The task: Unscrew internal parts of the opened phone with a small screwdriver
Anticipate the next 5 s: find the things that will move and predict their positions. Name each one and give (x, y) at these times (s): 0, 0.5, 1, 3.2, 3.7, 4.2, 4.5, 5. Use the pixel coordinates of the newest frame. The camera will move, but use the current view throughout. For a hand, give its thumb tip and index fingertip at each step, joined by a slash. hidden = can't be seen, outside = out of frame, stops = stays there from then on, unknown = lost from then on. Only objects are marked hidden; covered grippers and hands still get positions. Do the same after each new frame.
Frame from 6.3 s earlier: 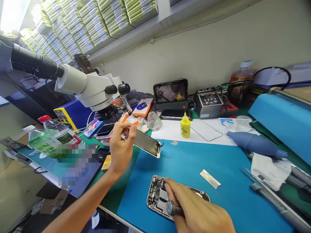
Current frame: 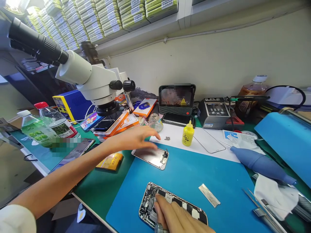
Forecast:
white phone screen assembly: (151, 155) (152, 150) (172, 154) (137, 153) stops
small gray screwdriver: hidden hidden (161, 228) hidden (206, 200) (254, 217) (223, 219) (231, 230)
left hand: (158, 149)/(160, 140) (152, 158)/(158, 143) (171, 163)/(173, 143) outside/(159, 190) outside/(164, 230) outside/(165, 227) outside/(167, 224) (171, 231)/(175, 229)

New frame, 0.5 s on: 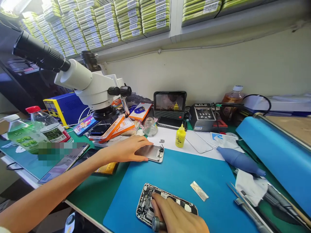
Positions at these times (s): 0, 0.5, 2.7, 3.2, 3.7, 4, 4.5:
white phone screen assembly: (148, 152) (167, 155) (133, 156) stops
opened phone body: (165, 208) (165, 208) (166, 206) (169, 211) (170, 211) (171, 205) (171, 207)
small gray screwdriver: hidden (158, 223) hidden (196, 194) (234, 205) (210, 210) (217, 219)
left hand: (148, 159)/(153, 145) (165, 163)/(167, 144) outside/(155, 189) outside/(160, 225) (153, 230)/(161, 222) (163, 228)/(163, 219) (166, 224)/(170, 223)

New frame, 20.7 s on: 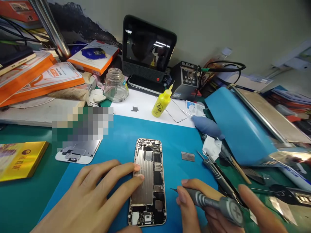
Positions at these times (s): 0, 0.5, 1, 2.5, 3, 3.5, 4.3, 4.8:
small gray screwdriver: hidden (201, 191) (187, 189) (206, 188) (193, 185) (193, 188) (196, 188) (197, 183)
left hand: (137, 216)/(142, 178) (147, 226)/(149, 183) (142, 220)/(144, 190) (146, 194)/(151, 197) (145, 190)/(148, 193) (147, 190)/(149, 193) (150, 193)/(154, 196) (150, 192)/(153, 193)

